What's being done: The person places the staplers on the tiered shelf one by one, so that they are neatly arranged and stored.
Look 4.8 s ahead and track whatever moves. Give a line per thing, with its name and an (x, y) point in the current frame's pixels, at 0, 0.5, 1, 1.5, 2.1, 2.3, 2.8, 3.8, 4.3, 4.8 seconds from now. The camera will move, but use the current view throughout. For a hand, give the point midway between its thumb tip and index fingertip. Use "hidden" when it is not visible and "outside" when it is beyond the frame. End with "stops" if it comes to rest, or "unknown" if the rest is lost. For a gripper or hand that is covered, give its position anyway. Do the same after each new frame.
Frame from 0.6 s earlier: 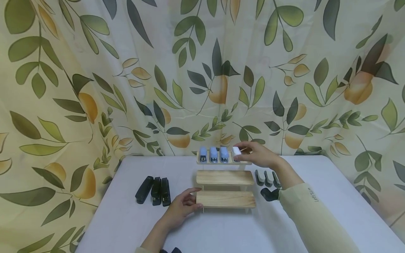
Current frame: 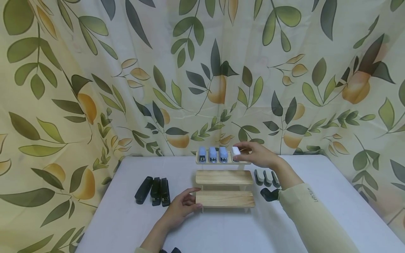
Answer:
right hand: (240, 152) (243, 151) (250, 153) (258, 155) (271, 162) (273, 164) (279, 170) (282, 175) stops

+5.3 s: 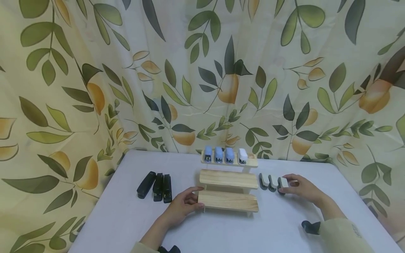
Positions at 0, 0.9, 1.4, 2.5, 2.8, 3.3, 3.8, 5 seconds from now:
pale grey-green stapler: (283, 185) (284, 184) (284, 181) (273, 179) (270, 179) (263, 179) (256, 179) (236, 179)
right hand: (287, 182) (288, 182) (288, 180) (276, 178) (274, 178) (267, 179) (260, 178) (241, 179)

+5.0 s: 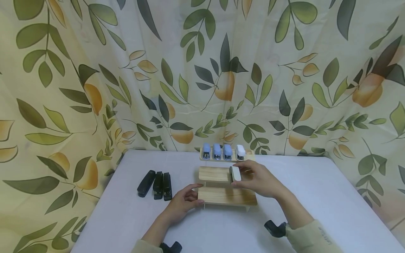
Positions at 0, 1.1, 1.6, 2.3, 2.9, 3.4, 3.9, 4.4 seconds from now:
pale grey-green stapler: (235, 174) (220, 173) (215, 173) (211, 172) stops
right hand: (239, 175) (225, 173) (220, 172) (216, 171) (214, 170) (214, 170) (215, 170) (218, 170)

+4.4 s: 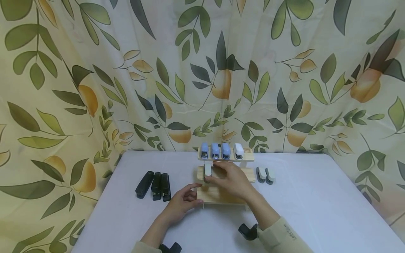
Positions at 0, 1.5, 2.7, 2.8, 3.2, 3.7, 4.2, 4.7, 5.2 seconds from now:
right hand: (216, 169) (243, 167) (267, 165) (268, 165) (272, 166) (275, 171) stops

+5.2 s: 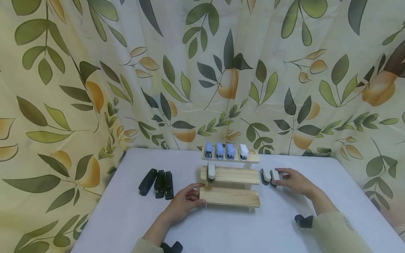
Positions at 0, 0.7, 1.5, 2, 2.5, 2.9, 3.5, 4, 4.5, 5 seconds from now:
pale grey-green stapler: (275, 177) (275, 178) (276, 178) (277, 178) (277, 177) (275, 175) (270, 174) (265, 174) (260, 175) (253, 175)
right hand: (281, 176) (279, 176) (281, 176) (282, 177) (281, 177) (279, 175) (274, 174) (270, 174) (265, 175) (258, 175)

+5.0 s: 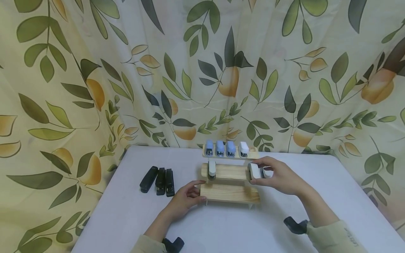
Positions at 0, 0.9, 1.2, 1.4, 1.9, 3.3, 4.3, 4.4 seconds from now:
pale grey-green stapler: (254, 172) (242, 172) (239, 172) (238, 172) (232, 171) (230, 170) stops
right hand: (258, 172) (247, 172) (244, 172) (241, 172) (236, 172) (233, 169) stops

